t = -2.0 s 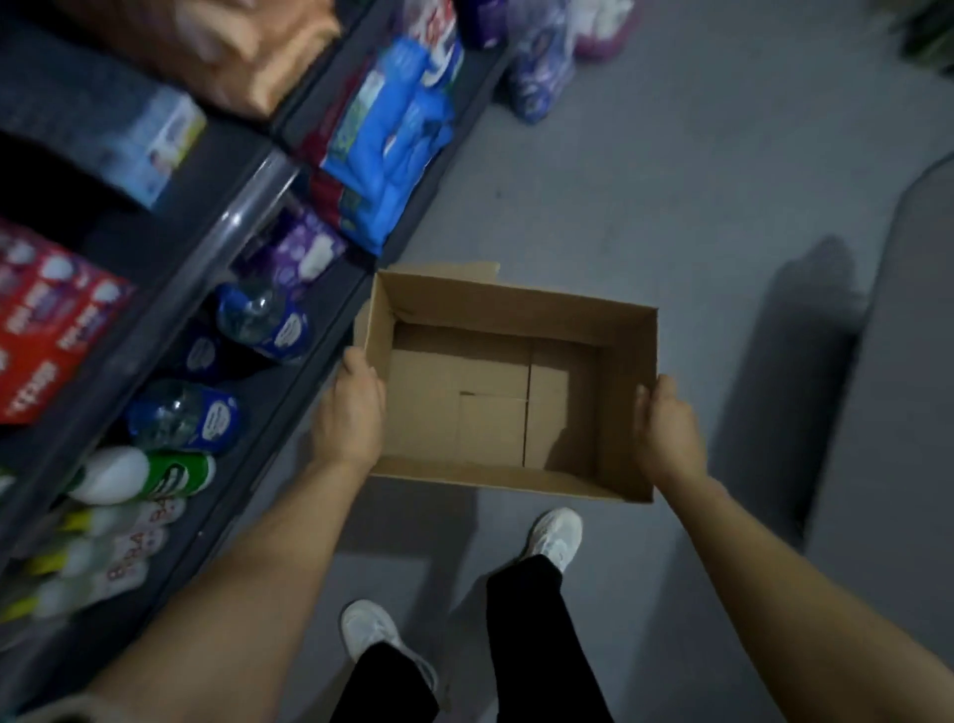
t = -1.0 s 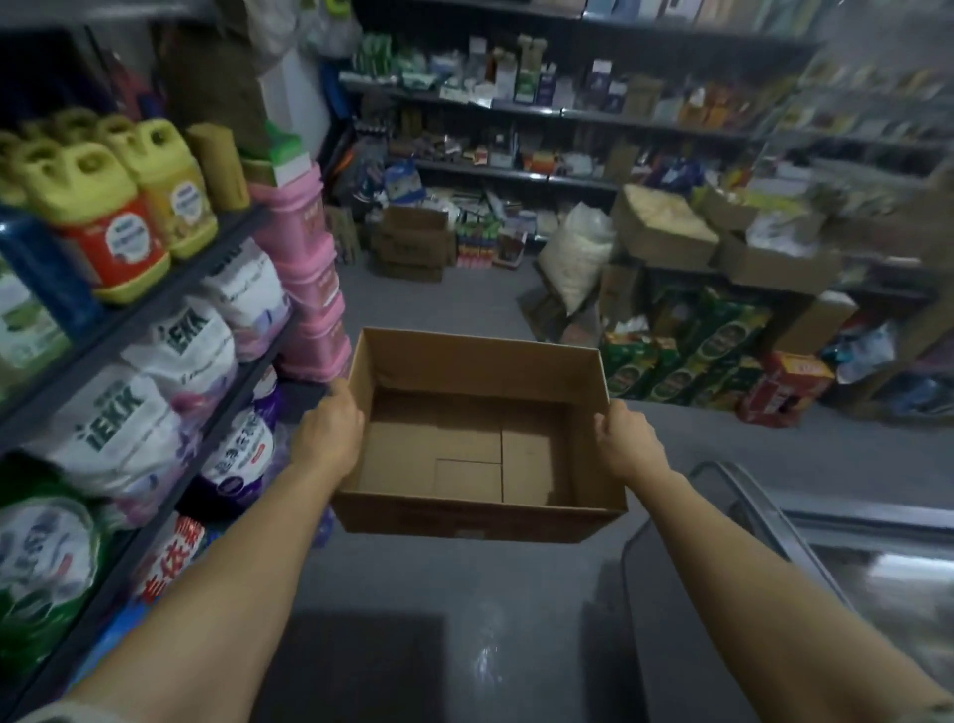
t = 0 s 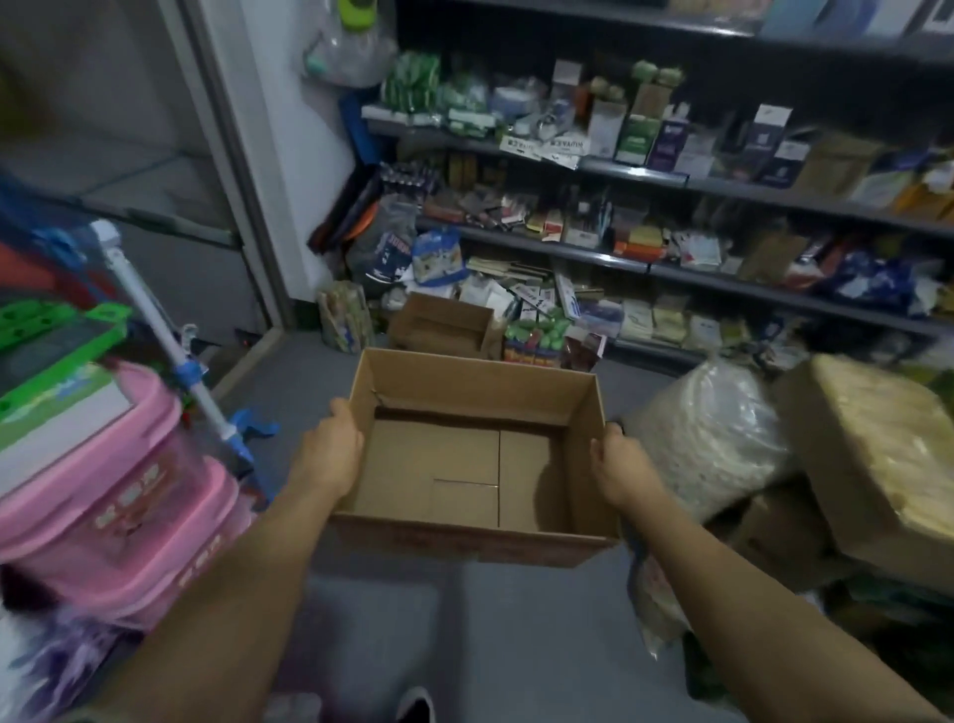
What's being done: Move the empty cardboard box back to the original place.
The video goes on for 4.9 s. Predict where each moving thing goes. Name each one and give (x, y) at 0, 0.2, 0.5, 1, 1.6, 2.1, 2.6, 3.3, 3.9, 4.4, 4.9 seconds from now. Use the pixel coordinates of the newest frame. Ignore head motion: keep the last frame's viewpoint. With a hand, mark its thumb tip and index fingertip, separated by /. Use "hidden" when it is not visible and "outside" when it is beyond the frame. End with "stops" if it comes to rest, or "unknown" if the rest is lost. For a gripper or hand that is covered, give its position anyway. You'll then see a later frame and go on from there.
flapless open cardboard box: (477, 456) (464, 335) (460, 267) (445, 251) (441, 273) (443, 288) (442, 295) (453, 237) hidden hidden hidden
left hand: (342, 426)/(335, 422) (360, 326)/(357, 326) (387, 259)/(383, 268) (392, 253)/(392, 257) (402, 277)/(399, 276) (402, 291)/(397, 291) (416, 294)/(414, 294) (491, 230)/(492, 233) (714, 388)/(714, 391) outside unknown
right hand: (594, 437)/(601, 449) (556, 339)/(564, 348) (528, 281)/(533, 285) (494, 266)/(500, 269) (484, 289)/(490, 293) (483, 300)/(487, 306) (475, 308)/(481, 306) (535, 251)/(541, 256) (713, 436)/(720, 456) outside unknown

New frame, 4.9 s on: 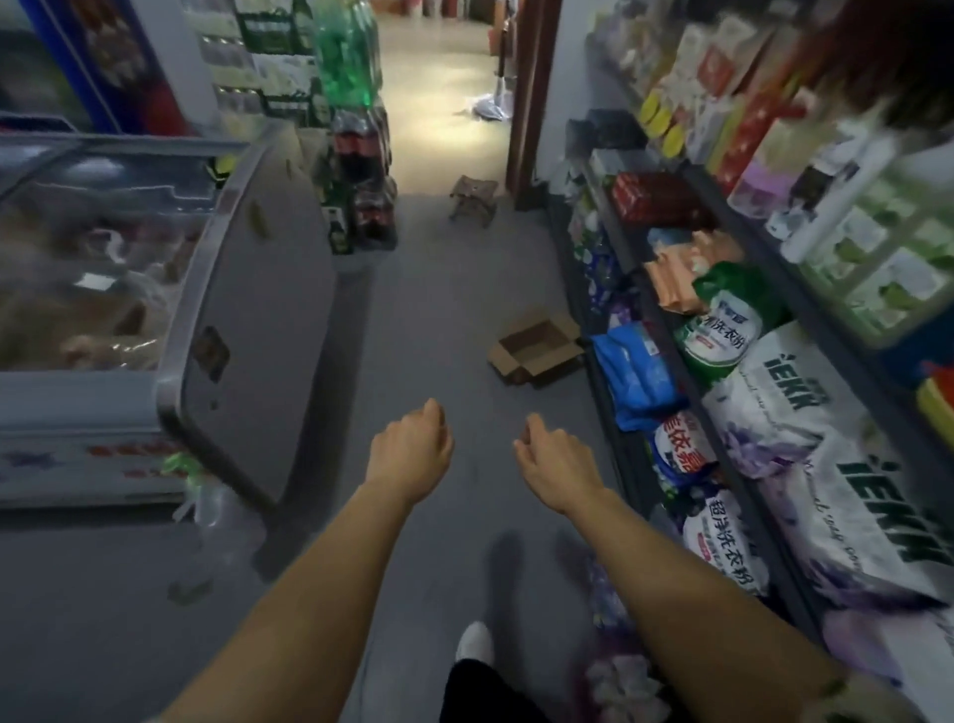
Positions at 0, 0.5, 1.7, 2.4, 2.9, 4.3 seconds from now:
cardboard box with open flaps: (537, 349) (537, 349) (533, 347) (511, 287) (445, 200) outside
left hand: (444, 421)/(432, 426) (494, 245)/(487, 250) (510, 342)/(493, 346) (474, 283)/(463, 285) (394, 206)/(378, 210) outside
right hand: (518, 436)/(530, 431) (549, 256)/(557, 263) (554, 323)/(559, 319) (533, 261)/(531, 264) (459, 165)/(453, 170) outside

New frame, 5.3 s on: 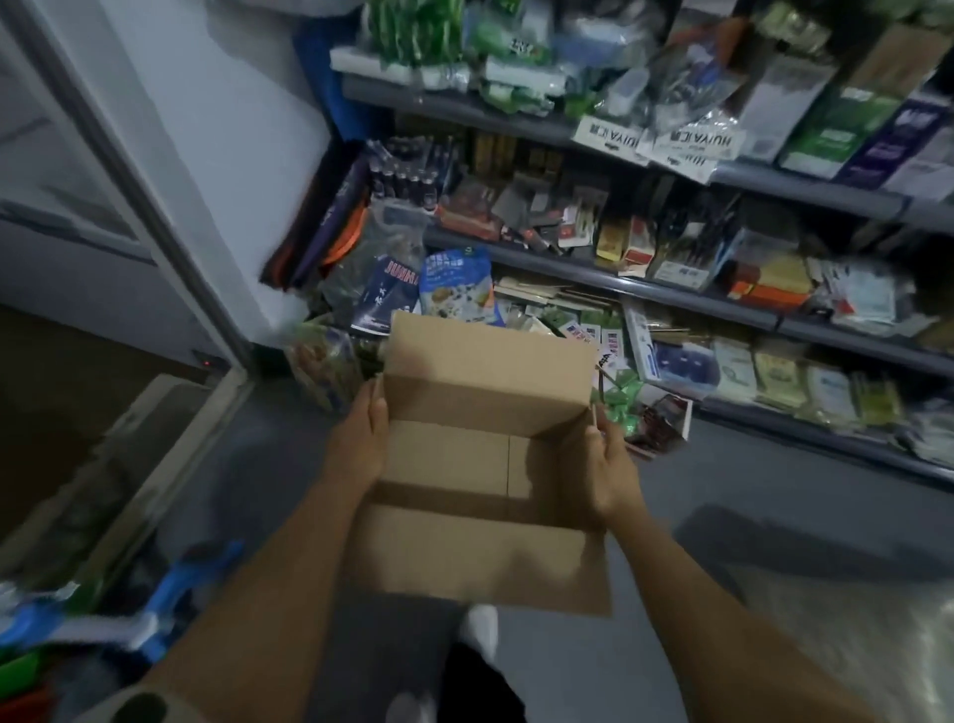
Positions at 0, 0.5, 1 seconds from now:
cardboard box with open flaps: (486, 462) (475, 373) (465, 390)
left hand: (379, 394)/(373, 373) (416, 327)/(408, 321) (418, 356)/(411, 348)
right hand: (595, 427)/(596, 416) (542, 358)/(545, 360) (519, 382)/(527, 383)

